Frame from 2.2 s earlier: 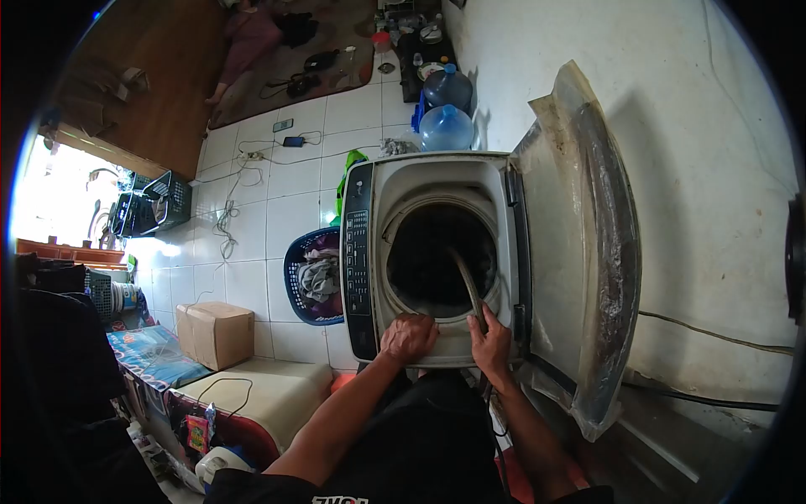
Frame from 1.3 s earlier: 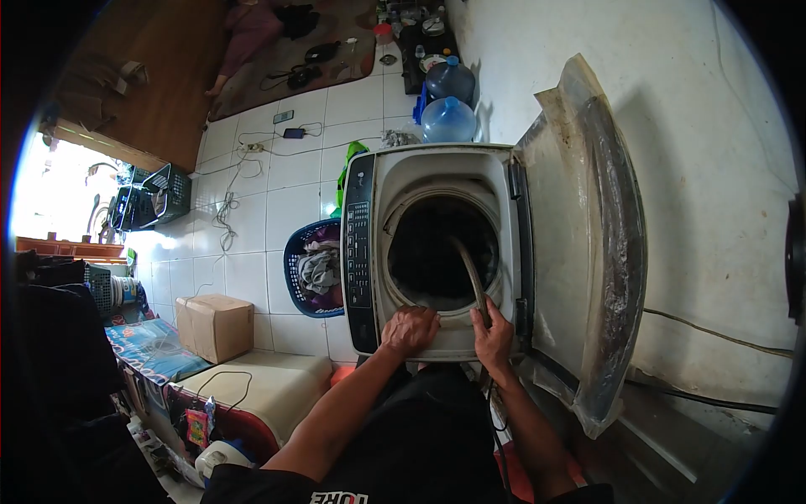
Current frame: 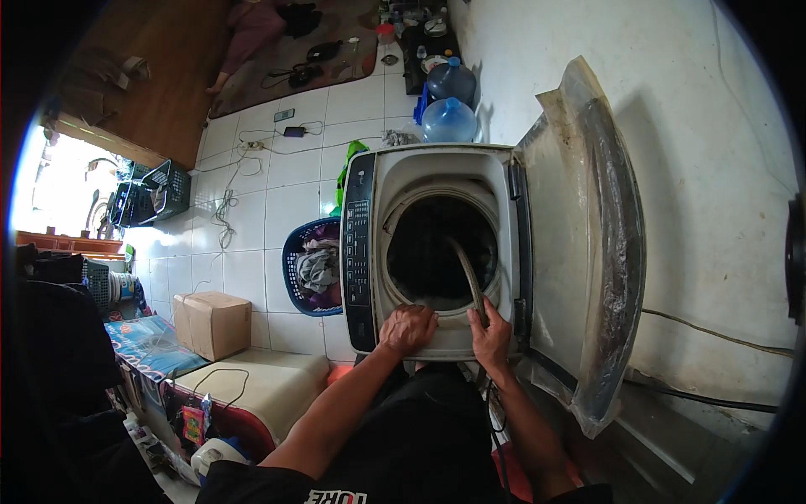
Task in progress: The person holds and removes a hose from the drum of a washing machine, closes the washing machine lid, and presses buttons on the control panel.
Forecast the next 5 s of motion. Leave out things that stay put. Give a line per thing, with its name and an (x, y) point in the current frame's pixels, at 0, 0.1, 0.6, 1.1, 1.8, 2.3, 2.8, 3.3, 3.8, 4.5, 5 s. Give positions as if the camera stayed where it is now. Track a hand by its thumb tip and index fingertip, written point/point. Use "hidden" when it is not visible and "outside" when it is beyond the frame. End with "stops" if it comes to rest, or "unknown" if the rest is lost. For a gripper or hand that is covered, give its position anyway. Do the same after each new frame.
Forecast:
grey-brown water hose: (472, 278) (473, 279) (472, 279) (472, 278) (471, 280) (472, 278) (480, 275) (487, 281) (485, 297) (461, 301) (455, 291)
left hand: (435, 313)/(427, 316) (435, 313)/(427, 316) (435, 312)/(428, 315) (435, 312)/(427, 315) (436, 313)/(427, 315) (435, 312)/(427, 315) (434, 312)/(426, 315) (428, 311)/(428, 296) (421, 308)/(418, 278) (429, 320)/(434, 314) (432, 321)/(432, 315)
right hand: (471, 306)/(479, 290) (471, 307)/(480, 291) (471, 306)/(479, 290) (470, 307)/(478, 292) (470, 307)/(478, 292) (470, 307)/(479, 292) (475, 307)/(481, 313) (481, 305)/(490, 297) (485, 312)/(492, 304) (463, 314)/(468, 310) (460, 306)/(462, 302)

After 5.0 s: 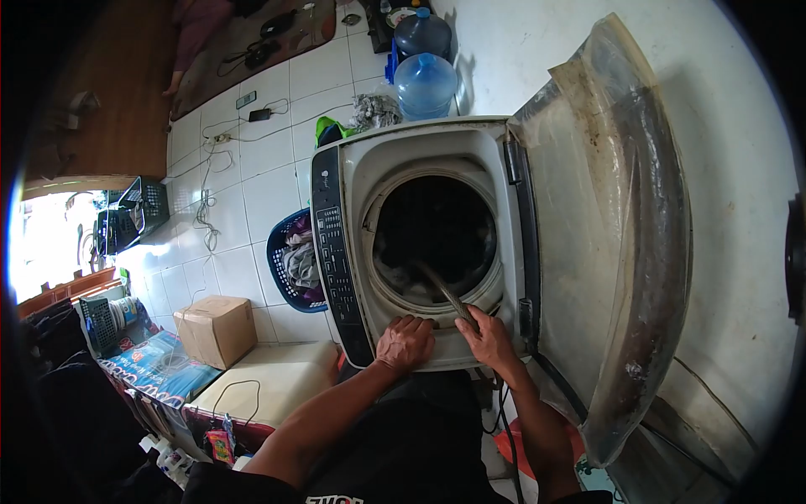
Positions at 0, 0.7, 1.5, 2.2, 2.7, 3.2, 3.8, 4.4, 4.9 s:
grey-brown water hose: (452, 297) (457, 289) (475, 287) (476, 290) (473, 291) stops
right hand: (458, 317)/(461, 308) (461, 322)/(465, 302) (474, 323)/(485, 301) (475, 323)/(487, 304) (473, 324)/(485, 304) stops

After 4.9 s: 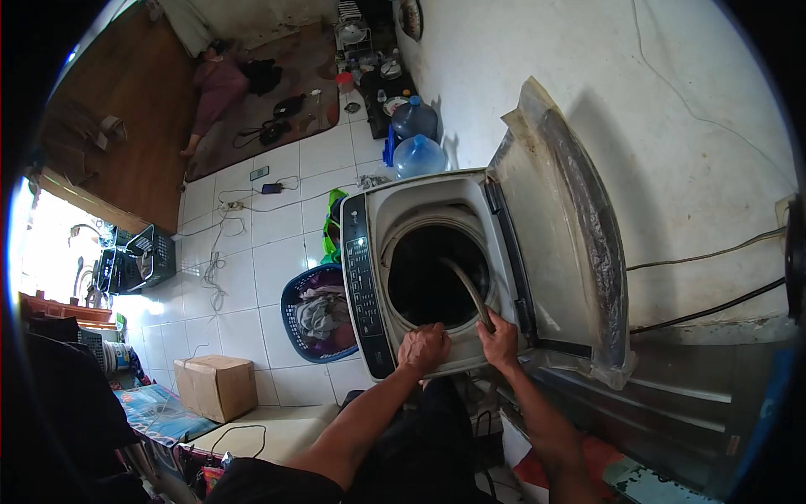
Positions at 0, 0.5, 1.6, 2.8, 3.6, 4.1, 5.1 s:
grey-brown water hose: (474, 291) (484, 294) (485, 294) (481, 304) (461, 316) stops
right hand: (478, 319)/(483, 303) (482, 315)/(491, 297) (485, 314)/(488, 289) (481, 317)/(480, 296) (466, 327)/(457, 306) (463, 326)/(455, 304) (465, 325)/(459, 311)

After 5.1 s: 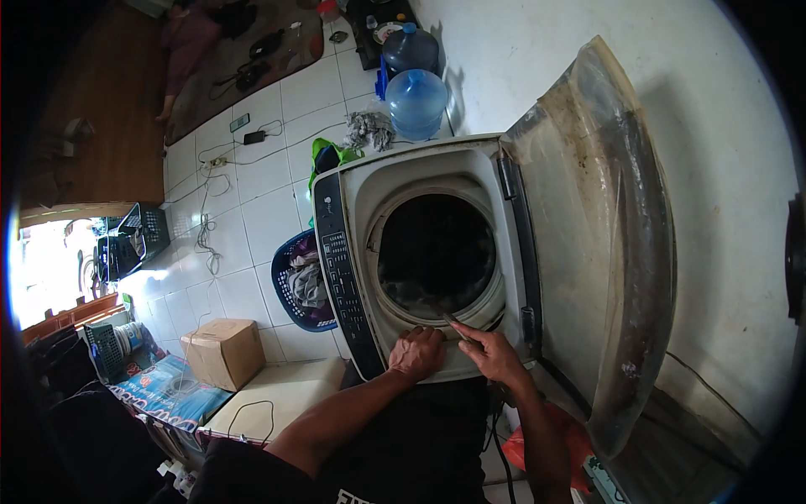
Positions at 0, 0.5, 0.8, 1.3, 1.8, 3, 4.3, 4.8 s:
grey-brown water hose: (456, 325) (464, 316) (465, 317) (463, 307) (478, 306) (488, 296) (457, 330) (451, 329)
right hand: (461, 342)/(456, 320) (475, 338)/(470, 318) (474, 339)/(468, 317) (474, 341)/(469, 314) (479, 332)/(482, 305) (485, 322)/(490, 297) (468, 354)/(459, 328) (455, 346)/(446, 319)

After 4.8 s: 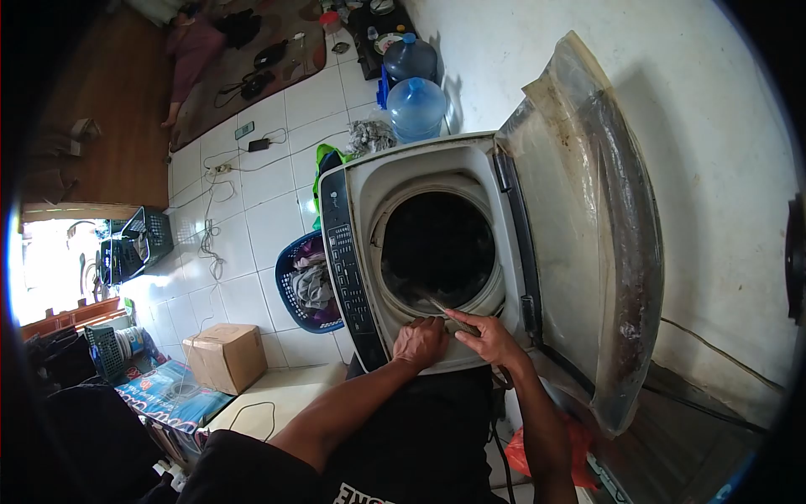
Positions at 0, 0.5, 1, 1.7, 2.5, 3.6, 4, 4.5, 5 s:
grey-brown water hose: (453, 316) (453, 309) (449, 303) (450, 306) (459, 293) (467, 288) stops
right hand: (458, 332)/(448, 307) (466, 337)/(459, 313) (462, 336)/(458, 312) (461, 336)/(466, 307) (471, 328)/(479, 312) (476, 323)/(484, 307) stops

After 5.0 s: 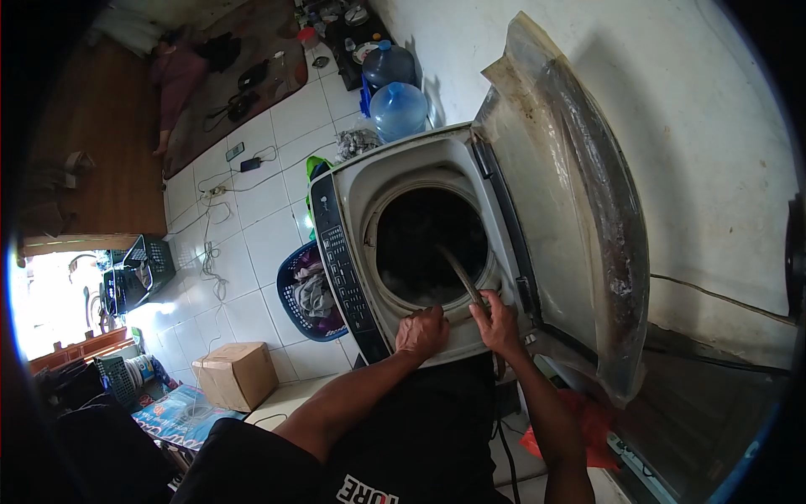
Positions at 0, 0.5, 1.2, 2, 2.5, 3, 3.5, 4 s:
grey-brown water hose: (465, 277) (472, 278) (467, 280) (472, 278) (466, 285) (474, 277) (481, 276) (485, 271)
right hand: (472, 303)/(480, 293) (473, 298)/(483, 287) (470, 300)/(480, 290) (473, 297)/(482, 288) (468, 299)/(478, 291) (474, 297)/(483, 288) (478, 297)/(488, 284) (483, 295)/(493, 270)

